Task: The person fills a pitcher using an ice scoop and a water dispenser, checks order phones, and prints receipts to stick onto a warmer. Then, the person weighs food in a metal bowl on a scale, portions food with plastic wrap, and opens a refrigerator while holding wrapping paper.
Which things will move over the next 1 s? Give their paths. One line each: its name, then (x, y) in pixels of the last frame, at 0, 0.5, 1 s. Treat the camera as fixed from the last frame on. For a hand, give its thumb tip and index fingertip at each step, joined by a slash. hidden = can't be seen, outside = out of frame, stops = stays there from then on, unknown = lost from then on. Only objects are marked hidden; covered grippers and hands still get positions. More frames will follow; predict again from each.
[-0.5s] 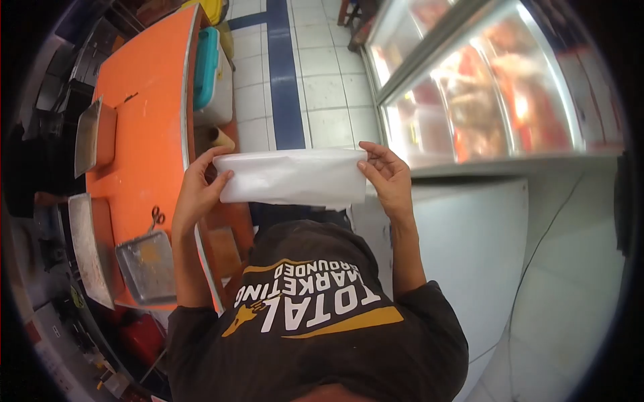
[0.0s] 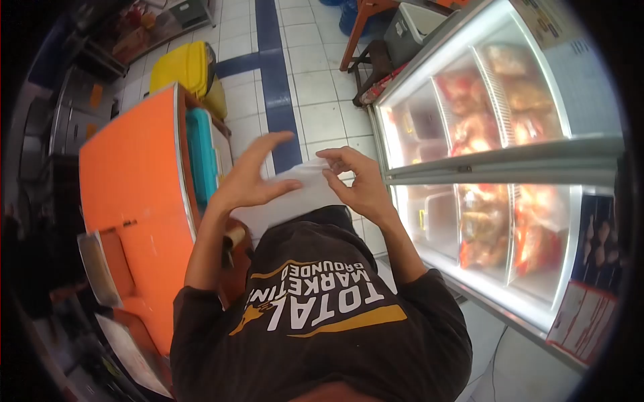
white wrapping paper: (287, 199) (283, 3) outside
left hand: (293, 174)/(289, 137) outside outside
right hand: (328, 173)/(322, 154) outside outside

